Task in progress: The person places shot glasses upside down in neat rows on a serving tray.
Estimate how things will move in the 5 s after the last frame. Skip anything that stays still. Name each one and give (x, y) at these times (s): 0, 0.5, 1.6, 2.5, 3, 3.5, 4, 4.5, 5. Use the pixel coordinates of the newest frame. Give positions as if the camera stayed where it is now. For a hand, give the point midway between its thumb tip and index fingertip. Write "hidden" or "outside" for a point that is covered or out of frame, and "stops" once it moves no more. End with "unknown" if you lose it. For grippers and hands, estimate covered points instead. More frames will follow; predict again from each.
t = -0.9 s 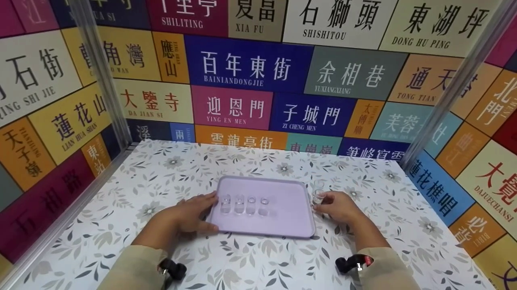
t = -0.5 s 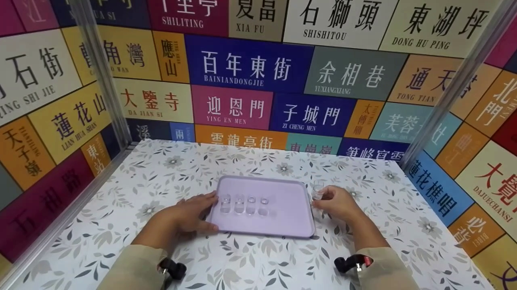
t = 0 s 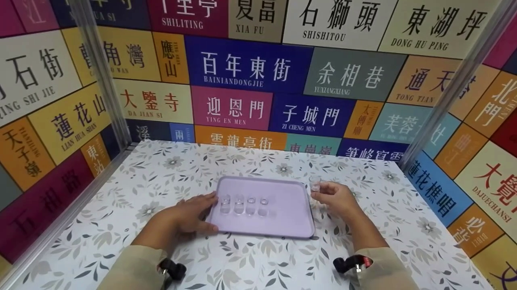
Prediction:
clear shot glass: (315, 187) (306, 186) (285, 187) (277, 207) stops
right hand: (317, 187) (315, 182) (290, 177) (280, 199) (281, 197) (288, 184) (307, 174) (323, 169) (325, 168)

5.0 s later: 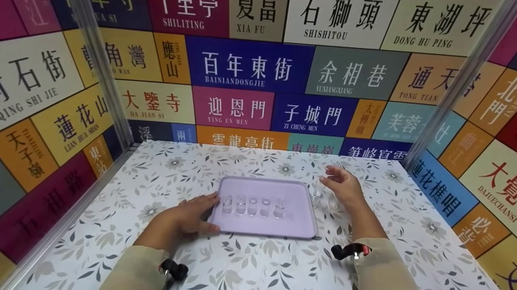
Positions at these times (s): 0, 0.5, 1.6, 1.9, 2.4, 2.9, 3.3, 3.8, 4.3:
clear shot glass: (318, 191) (318, 191) (322, 185) (321, 184) (312, 180) (303, 184) (299, 190) (299, 199) (295, 207)
right hand: (327, 168) (324, 180) (323, 183) (323, 181) (315, 175) (309, 183) (307, 183) (302, 192) (298, 199)

